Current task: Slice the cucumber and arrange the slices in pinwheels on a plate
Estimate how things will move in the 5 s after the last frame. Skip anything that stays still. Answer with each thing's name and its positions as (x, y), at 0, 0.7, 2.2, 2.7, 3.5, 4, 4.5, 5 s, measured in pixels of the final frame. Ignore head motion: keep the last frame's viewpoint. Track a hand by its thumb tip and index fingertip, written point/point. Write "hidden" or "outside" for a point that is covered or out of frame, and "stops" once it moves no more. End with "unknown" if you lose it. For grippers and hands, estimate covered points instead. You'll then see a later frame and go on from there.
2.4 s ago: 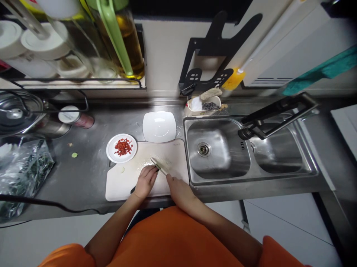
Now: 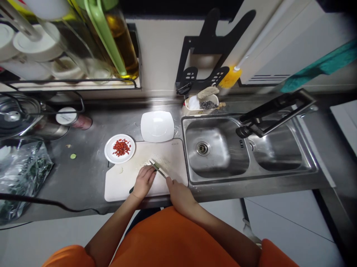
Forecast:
right hand: (175, 187)/(170, 183) (170, 180)/(165, 178) (174, 184)/(169, 181) (176, 176)/(170, 171) (174, 183)/(169, 179) (175, 185)/(169, 180) (174, 184)/(168, 181) (171, 180)/(166, 178)

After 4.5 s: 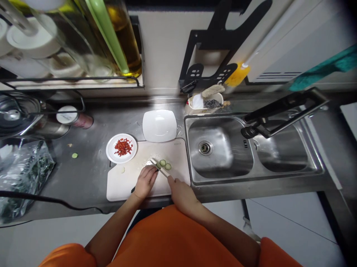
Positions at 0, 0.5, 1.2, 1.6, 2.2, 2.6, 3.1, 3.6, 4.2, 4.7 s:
kitchen knife: (163, 170) (160, 167) (159, 164) (162, 170) (162, 170) (162, 169) (159, 166) (156, 163) (165, 172) (165, 173)
right hand: (177, 186)/(170, 182) (174, 181)/(168, 179) (170, 177)/(165, 173) (177, 186)/(171, 182) (177, 187)/(170, 182) (176, 184)/(170, 182) (172, 179)/(167, 177) (167, 174)/(162, 172) (179, 187)/(173, 185) (179, 189)/(173, 187)

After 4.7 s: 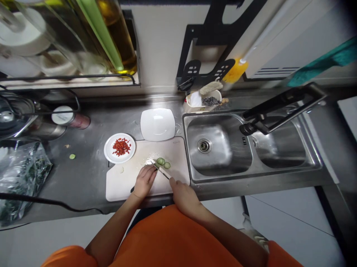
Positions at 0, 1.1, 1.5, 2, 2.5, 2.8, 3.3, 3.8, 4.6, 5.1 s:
kitchen knife: (164, 172) (156, 163) (159, 162) (164, 172) (165, 173) (164, 172) (162, 170) (158, 165) (164, 170) (164, 172)
right hand: (179, 187)/(173, 186) (167, 174)/(163, 174) (171, 175)/(166, 170) (179, 188)/(173, 185) (179, 187)/(173, 186) (179, 187)/(173, 185) (176, 184)/(170, 181) (170, 176)/(165, 175) (178, 186)/(173, 182) (179, 188)/(173, 184)

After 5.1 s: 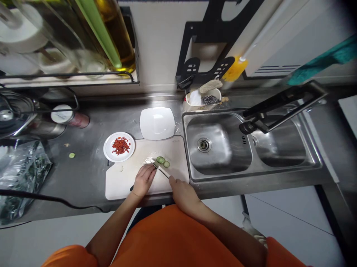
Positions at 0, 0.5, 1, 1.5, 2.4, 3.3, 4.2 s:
kitchen knife: (163, 171) (162, 168) (159, 166) (157, 162) (163, 170) (160, 167) (158, 162)
right hand: (178, 187)/(172, 183) (176, 183)/(170, 181) (172, 177)/(166, 176) (170, 174)/(165, 172) (177, 186)/(172, 183) (173, 180)/(167, 177) (170, 175)/(165, 170)

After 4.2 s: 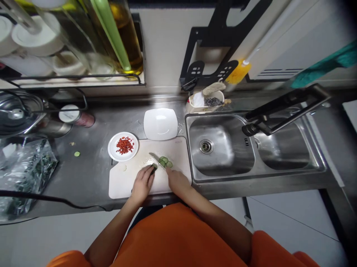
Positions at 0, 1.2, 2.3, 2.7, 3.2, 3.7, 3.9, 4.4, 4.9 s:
kitchen knife: (161, 162) (169, 174) (171, 176) (169, 175) (164, 176) (161, 176) (161, 176) (159, 175) (165, 178)
dark green cucumber: (144, 178) (114, 183) stops
round cucumber slice: hidden (165, 175) (149, 162) stops
left hand: (152, 175)/(153, 167) (160, 186)/(162, 174) (147, 163)/(147, 162) (149, 168)/(152, 164) (149, 168)/(150, 164) stops
right hand: (173, 175)/(167, 170) (177, 179)/(174, 178) (181, 182)/(178, 182) (179, 186)/(175, 183) (175, 186)/(169, 181) (172, 185)/(167, 181) (171, 185)/(166, 180) (169, 185)/(165, 181) (177, 191)/(170, 187)

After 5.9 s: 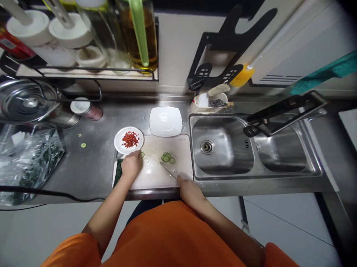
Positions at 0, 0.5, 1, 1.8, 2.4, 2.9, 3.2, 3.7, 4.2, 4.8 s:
round cucumber slice: hidden (166, 159) (166, 160) (154, 159) (154, 159) (155, 160) (155, 159) (155, 160) (155, 158) (160, 153)
round cucumber slice: hidden hidden hidden hidden hidden hidden hidden hidden (147, 162) (156, 160)
left hand: (139, 154)/(139, 155) (161, 158)/(165, 153) (162, 159)/(164, 160) (155, 162)/(157, 161) (155, 163)/(156, 159) (154, 161)/(153, 156) (153, 162)/(153, 163) (154, 160)/(153, 161) (145, 163)/(146, 162) (155, 163)/(155, 157)
right hand: (186, 187)/(179, 183) (186, 187)/(179, 182) (187, 188)/(179, 183) (187, 184)/(180, 179) (178, 181)/(173, 177) (181, 182)/(175, 178) (184, 183)/(178, 178) (184, 185)/(178, 181) (177, 183)/(171, 178) (180, 180)/(174, 175)

